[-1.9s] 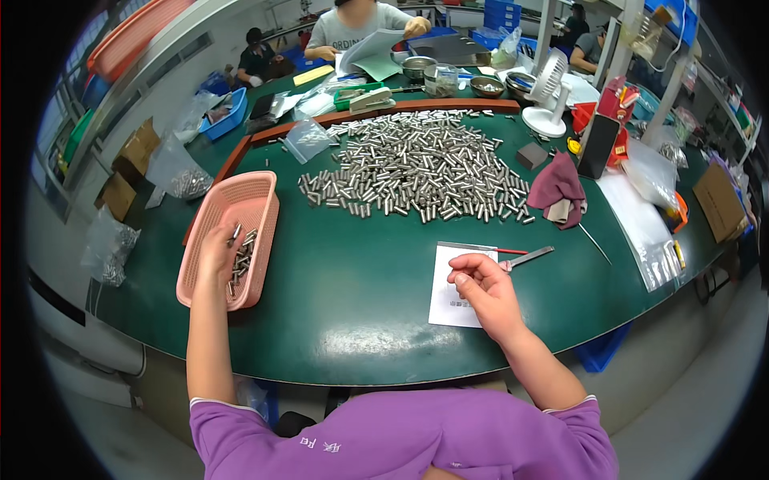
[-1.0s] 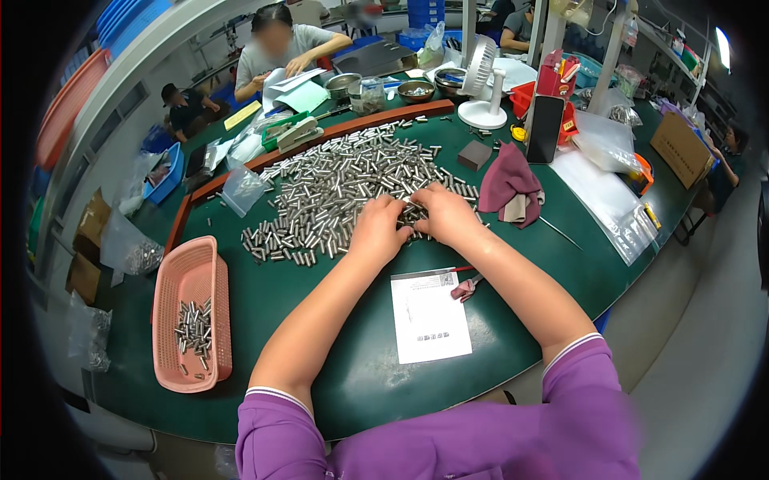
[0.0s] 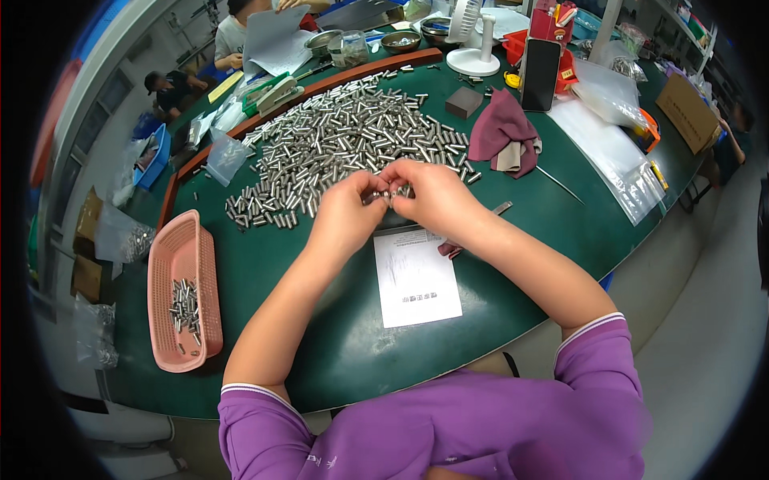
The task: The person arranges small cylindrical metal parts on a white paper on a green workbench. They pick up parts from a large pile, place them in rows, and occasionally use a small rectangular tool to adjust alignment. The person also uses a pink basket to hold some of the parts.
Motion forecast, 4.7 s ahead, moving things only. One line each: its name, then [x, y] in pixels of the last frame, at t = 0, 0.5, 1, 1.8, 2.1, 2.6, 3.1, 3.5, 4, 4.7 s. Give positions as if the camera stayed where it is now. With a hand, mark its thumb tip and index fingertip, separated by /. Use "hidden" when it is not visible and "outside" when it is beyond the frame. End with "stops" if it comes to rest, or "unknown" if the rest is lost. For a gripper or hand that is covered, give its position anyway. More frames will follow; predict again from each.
handful of small metal cylinders: [388, 193] [410, 279] [415, 275] [415, 271] [405, 269] [411, 276] [410, 279] [403, 287] [408, 290] [408, 301]
left hand: [383, 203]/[381, 193] [401, 296]/[405, 269] [397, 299]/[393, 252] [395, 286]/[388, 257] [394, 279]/[385, 250] [382, 298]/[375, 273] [396, 296]/[395, 269] [390, 304]/[387, 283] [401, 317]/[384, 307] [407, 321]/[398, 296]
right hand: [395, 202]/[387, 183] [431, 280]/[398, 255] [454, 277]/[429, 246] [465, 213]/[445, 176] [433, 259]/[402, 246] [450, 283]/[450, 271] [439, 297]/[443, 286] [426, 299]/[423, 282] [433, 312]/[422, 301] [435, 296]/[430, 280]

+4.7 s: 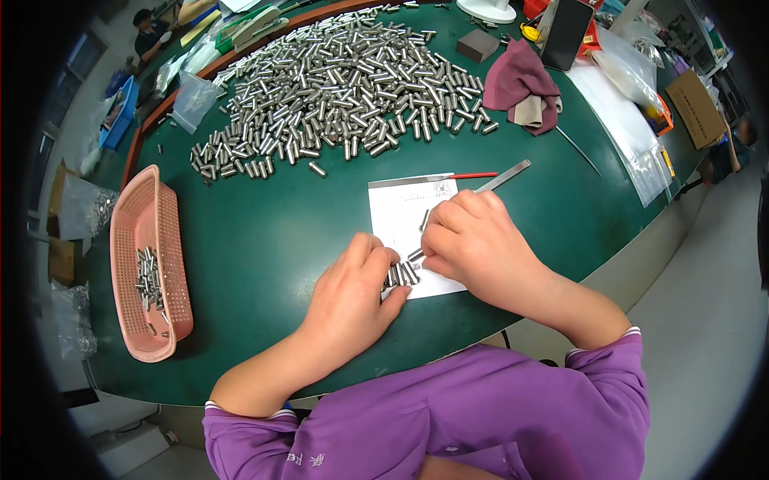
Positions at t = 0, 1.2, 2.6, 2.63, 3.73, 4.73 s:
flat metal tool with pink wrapped end: [491, 185] [491, 185] [491, 185] [491, 185] [491, 185] [466, 190]
left hand: [402, 291]/[392, 262] [409, 292]/[390, 248] [376, 289]/[408, 263] [377, 289]/[408, 262] [384, 301]/[421, 259] [388, 242]/[394, 233]
right hand: [436, 263]/[433, 245] [446, 274]/[438, 261] [464, 256]/[437, 243] [464, 257]/[437, 243] [580, 262]/[593, 246] [476, 192]/[475, 168]

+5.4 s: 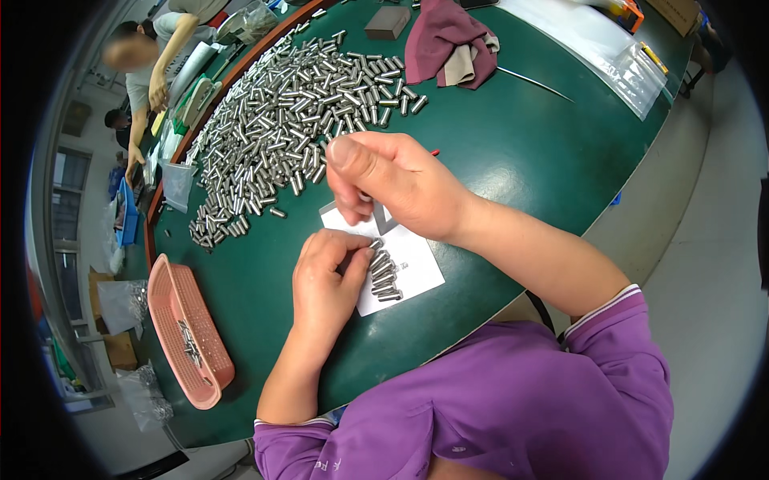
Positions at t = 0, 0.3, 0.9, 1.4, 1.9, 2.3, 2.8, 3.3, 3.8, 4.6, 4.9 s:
flat metal tool with pink wrapped end: [380, 209] [389, 200] [386, 210] [382, 211] [380, 220] [386, 226] [388, 224] [387, 225] [389, 234] [364, 245] [392, 236]
right hand: [332, 146]/[345, 202] [358, 118]/[394, 214] [367, 111]/[385, 212] [368, 107]/[380, 207] [359, 120]/[371, 214] [370, 106]/[384, 196] [373, 115]/[387, 214] [377, 113]/[388, 214] [371, 121]/[384, 213] [346, 152]/[361, 235] [371, 125]/[385, 213]

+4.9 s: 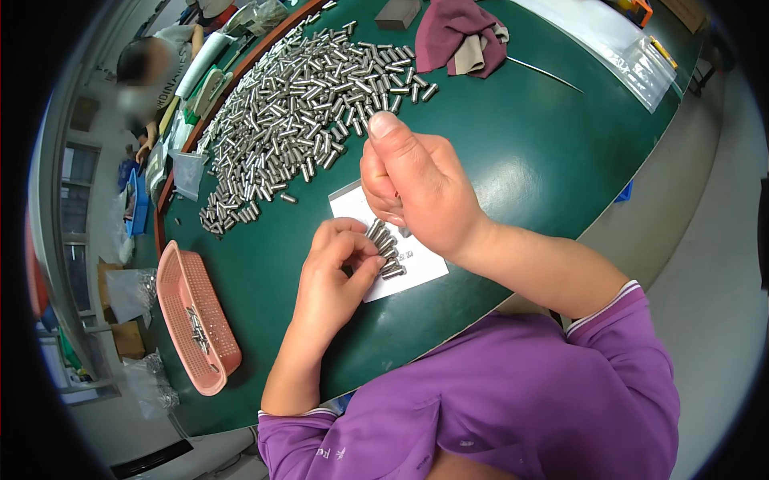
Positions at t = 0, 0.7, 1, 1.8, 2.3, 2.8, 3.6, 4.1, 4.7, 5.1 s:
flat metal tool with pink wrapped end: [402, 218] [392, 216] [393, 217] [398, 222] [385, 231] [412, 256] [385, 268] [378, 275] [409, 268] [403, 266]
handful of small metal cylinders: [386, 248] [387, 254] [386, 270] [390, 251] [390, 255] [381, 244] [380, 250] [382, 245] [387, 238] [385, 240]
left hand: [378, 256]/[370, 248] [380, 256]/[372, 252] [380, 252]/[373, 245] [383, 257]/[375, 253] [386, 256]/[378, 250] [387, 269]/[378, 263] stops
right hand: [383, 109]/[396, 196] [383, 119]/[392, 215] [342, 160]/[362, 232] [377, 132]/[387, 216] [371, 144]/[384, 227] [401, 144]/[402, 231] [387, 161]/[388, 242] [381, 175]/[387, 248] [418, 155]/[413, 239] [414, 155]/[405, 240]

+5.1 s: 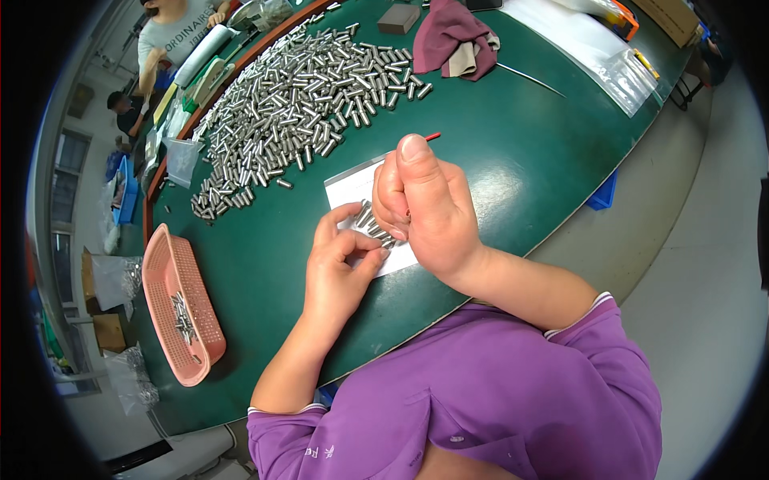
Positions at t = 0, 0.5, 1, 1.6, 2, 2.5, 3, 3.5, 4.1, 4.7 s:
flat metal tool with pink wrapped end: [406, 220] [395, 249] [453, 240] [392, 244] [437, 131] [432, 152] stops
handful of small metal cylinders: [376, 226] [379, 223] [371, 227] [375, 227] [385, 228] [386, 229] [390, 246] [389, 238] [389, 239] [381, 244]
left hand: [381, 252]/[374, 247] [383, 249]/[376, 246] [377, 250]/[374, 244] [381, 251]/[377, 246] [388, 264]/[357, 197] [384, 261]/[342, 191] [400, 277]/[349, 204] [389, 267]/[351, 199] [386, 269]/[347, 198] [371, 277]/[332, 203]
right hand: [416, 129]/[403, 210] [410, 136]/[398, 207] [410, 146]/[401, 219] [395, 147]/[389, 214] [393, 164]/[418, 160] [412, 206]/[382, 198] [423, 226]/[406, 208] [413, 235]/[393, 216] [427, 240]/[393, 216] [425, 240]/[390, 223]

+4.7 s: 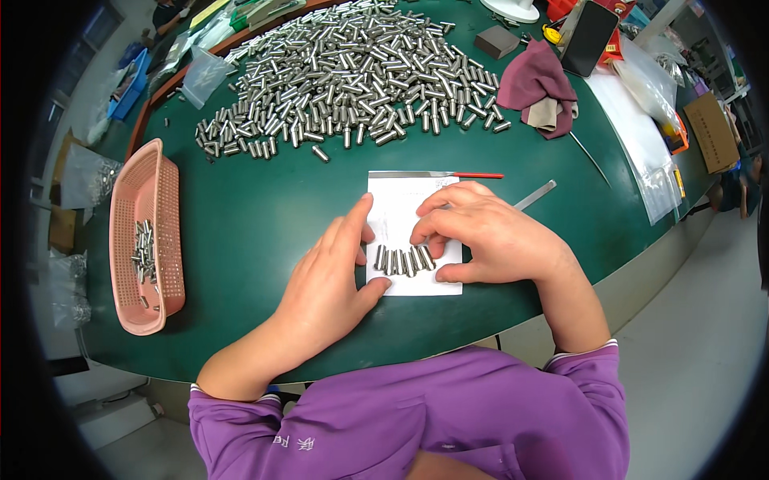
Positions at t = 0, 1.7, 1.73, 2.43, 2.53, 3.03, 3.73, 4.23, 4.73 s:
handful of small metal cylinders: [404, 260] [412, 257] [412, 257] [417, 253] stops
single small metal cylinder: [428, 257] [436, 252] [436, 251] [402, 249] [402, 248] [402, 249] [404, 242] [402, 244] [423, 236]
left hand: [376, 288]/[369, 198] [391, 293]/[390, 207] [391, 291]/[390, 206] [397, 261]/[395, 224] [396, 259]/[395, 222] [397, 260]/[400, 225] [394, 256]/[398, 226] [392, 257]/[396, 227] [380, 254]/[379, 205]
right hand: [448, 271]/[424, 244] [454, 264]/[439, 236] [454, 263]/[439, 235] [416, 257]/[407, 231] [418, 256]/[407, 230] [416, 260]/[407, 229] [413, 252]/[411, 222] [412, 252]/[409, 225] [435, 248]/[431, 220]

